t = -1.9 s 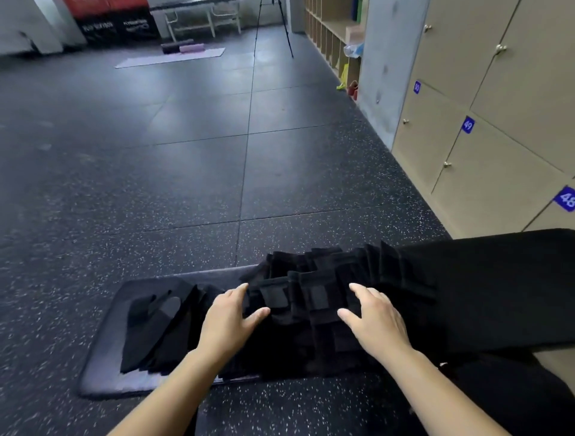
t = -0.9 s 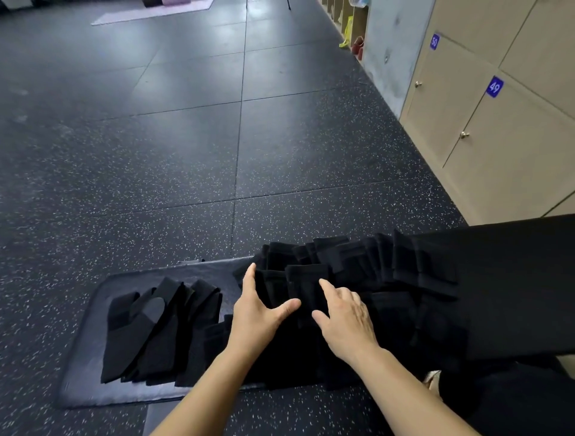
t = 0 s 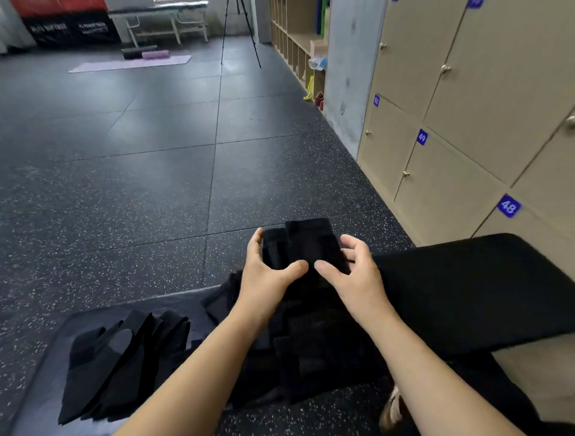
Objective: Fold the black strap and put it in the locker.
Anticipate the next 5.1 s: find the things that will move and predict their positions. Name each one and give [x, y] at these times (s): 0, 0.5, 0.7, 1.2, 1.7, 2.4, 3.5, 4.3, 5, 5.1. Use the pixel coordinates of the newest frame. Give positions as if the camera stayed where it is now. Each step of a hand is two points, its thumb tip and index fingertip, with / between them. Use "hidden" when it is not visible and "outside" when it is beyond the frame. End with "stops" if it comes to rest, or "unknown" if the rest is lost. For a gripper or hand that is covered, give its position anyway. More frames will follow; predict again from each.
folded black strap: [313, 247] outside outside outside outside outside outside outside outside outside
left hand: [307, 261]/[266, 225] outside/[570, 271] outside outside outside outside outside outside outside outside
right hand: [313, 264]/[336, 237] outside outside outside outside outside outside outside outside outside

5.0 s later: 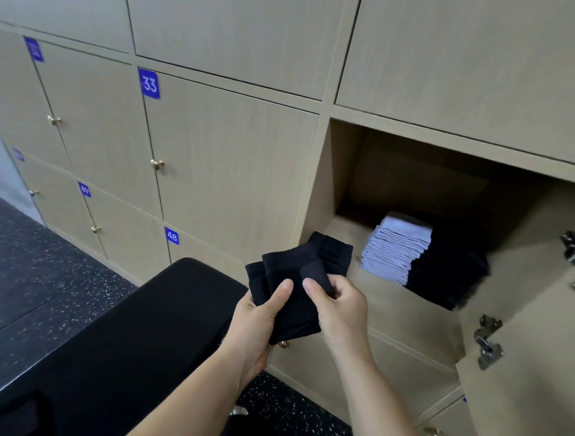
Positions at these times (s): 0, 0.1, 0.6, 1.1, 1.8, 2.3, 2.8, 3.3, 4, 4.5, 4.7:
folded black strap: [296, 280] [299, 285] [291, 337] [316, 329] [341, 239] [333, 241] [332, 243] [332, 243] [332, 243] [332, 243] hidden
folded black strap: [257, 283] [253, 289] [216, 322] [253, 310] [279, 272] [280, 274] [282, 269] [288, 298] [315, 322] [341, 288] [349, 251]
folded black strap: hidden hidden hidden hidden hidden hidden hidden hidden [259, 291] [281, 277] [286, 276]
left hand: [291, 281]/[295, 280] [279, 282]/[291, 284] [244, 307]/[252, 302] [275, 305]/[273, 296] [276, 264]/[278, 264] [278, 265]/[281, 266] [280, 262]/[282, 262] [288, 290]/[291, 290] [281, 300]/[280, 293] [287, 278]/[294, 274] [281, 265]/[286, 263]
right hand: [306, 280]/[308, 282] [307, 284]/[311, 286] [294, 324]/[296, 316] [338, 324]/[330, 331] [355, 241]/[366, 248] [347, 242]/[345, 249] [350, 241]/[366, 243] [301, 307]/[307, 300] [333, 302]/[334, 293] [369, 293]/[367, 288] [375, 258]/[376, 251]

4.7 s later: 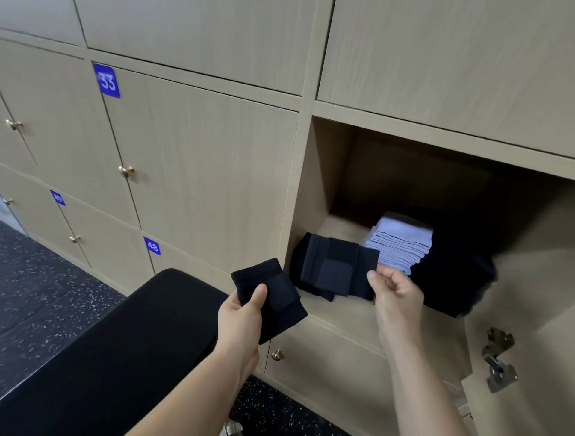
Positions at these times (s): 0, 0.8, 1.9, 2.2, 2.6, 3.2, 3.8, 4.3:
folded black strap: [340, 267] [326, 251] [328, 258] [328, 258] [328, 258] hidden hidden hidden
folded black strap: [270, 298] [265, 294] [286, 350] [288, 360] [325, 318] [334, 237] [327, 244] [327, 243]
left hand: [264, 286]/[270, 282] [261, 281]/[265, 280] [263, 363]/[258, 336] [258, 382]/[251, 345] [296, 325]/[287, 291] [300, 288]/[294, 259] [303, 290]/[297, 260] [309, 293]/[299, 265]
right hand: [370, 272]/[370, 265] [351, 253]/[351, 250] [311, 355]/[316, 370] [330, 371]/[319, 382] [357, 327]/[359, 350] [351, 236]/[349, 237] [338, 244]/[353, 241] [345, 253]/[357, 236]

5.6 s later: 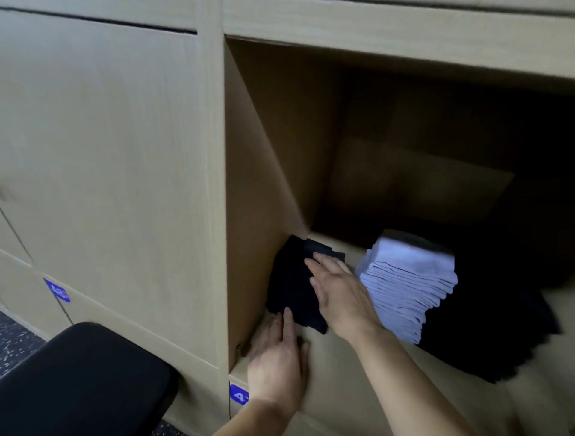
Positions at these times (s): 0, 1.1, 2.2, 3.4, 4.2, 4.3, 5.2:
stack of folded black straps: [299, 288] [306, 274] hidden hidden hidden hidden hidden
left hand: [312, 361]/[294, 348] [305, 321]/[294, 304] unknown
right hand: [314, 272]/[306, 249] [335, 279]/[320, 251] unknown

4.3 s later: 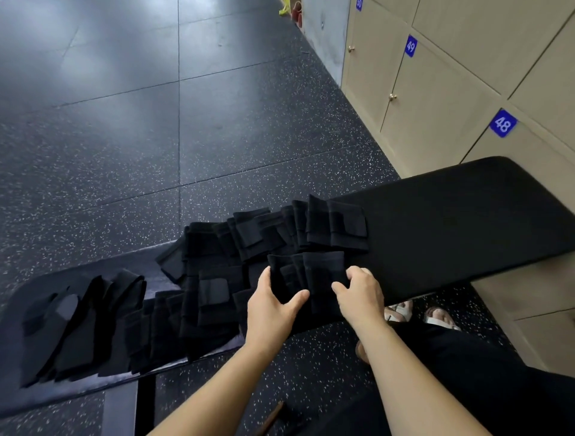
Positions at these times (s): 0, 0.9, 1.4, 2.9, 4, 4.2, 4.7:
folded black strap: [324, 280] [371, 254] outside outside outside outside outside
left hand: [307, 290]/[274, 266] [338, 255]/[334, 242] outside outside outside outside outside
right hand: [339, 278]/[348, 271] [368, 257]/[373, 257] outside outside outside outside outside

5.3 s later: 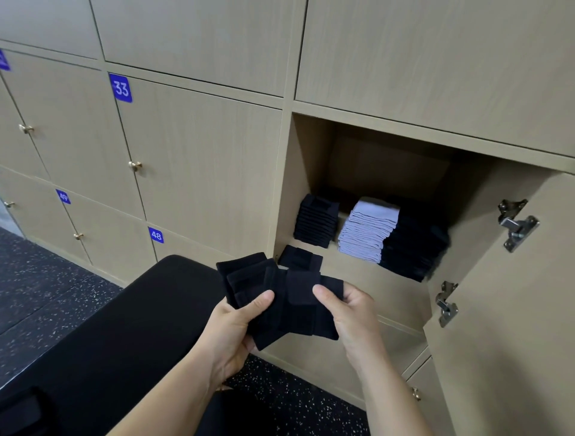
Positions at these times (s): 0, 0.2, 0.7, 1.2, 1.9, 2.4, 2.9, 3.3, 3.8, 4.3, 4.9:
folded black strap: [308, 303] [308, 302] [321, 260] [303, 252] [301, 258] [297, 255] [297, 255] [297, 255] [297, 255] hidden hidden
folded black strap: [253, 292] [255, 291] [265, 288] [263, 279] [266, 281] [269, 284] [286, 304] [300, 299] [325, 262] [304, 254] [301, 258]
folded black strap: [239, 268] [241, 265] [240, 260] [244, 257] [248, 258] [247, 257] [239, 279] [252, 279] [256, 270] [251, 273] [252, 274]
left hand: [273, 294]/[276, 286] [277, 295]/[278, 285] [265, 278]/[264, 274] [263, 273]/[264, 270] [267, 274]/[269, 271] [271, 277]/[271, 275] [262, 293]/[260, 288] [274, 290]/[272, 286] [260, 269]/[261, 269] [254, 271]/[256, 270] [256, 272]/[258, 271]
right hand: [314, 288]/[310, 284] [329, 293]/[324, 292] [344, 263]/[341, 263] [318, 257]/[316, 255] [314, 266]/[325, 258] [283, 292]/[284, 295] [306, 300]/[303, 291] [323, 305]/[317, 304] [344, 267]/[342, 267] [318, 256]/[318, 254] [311, 263]/[321, 258]

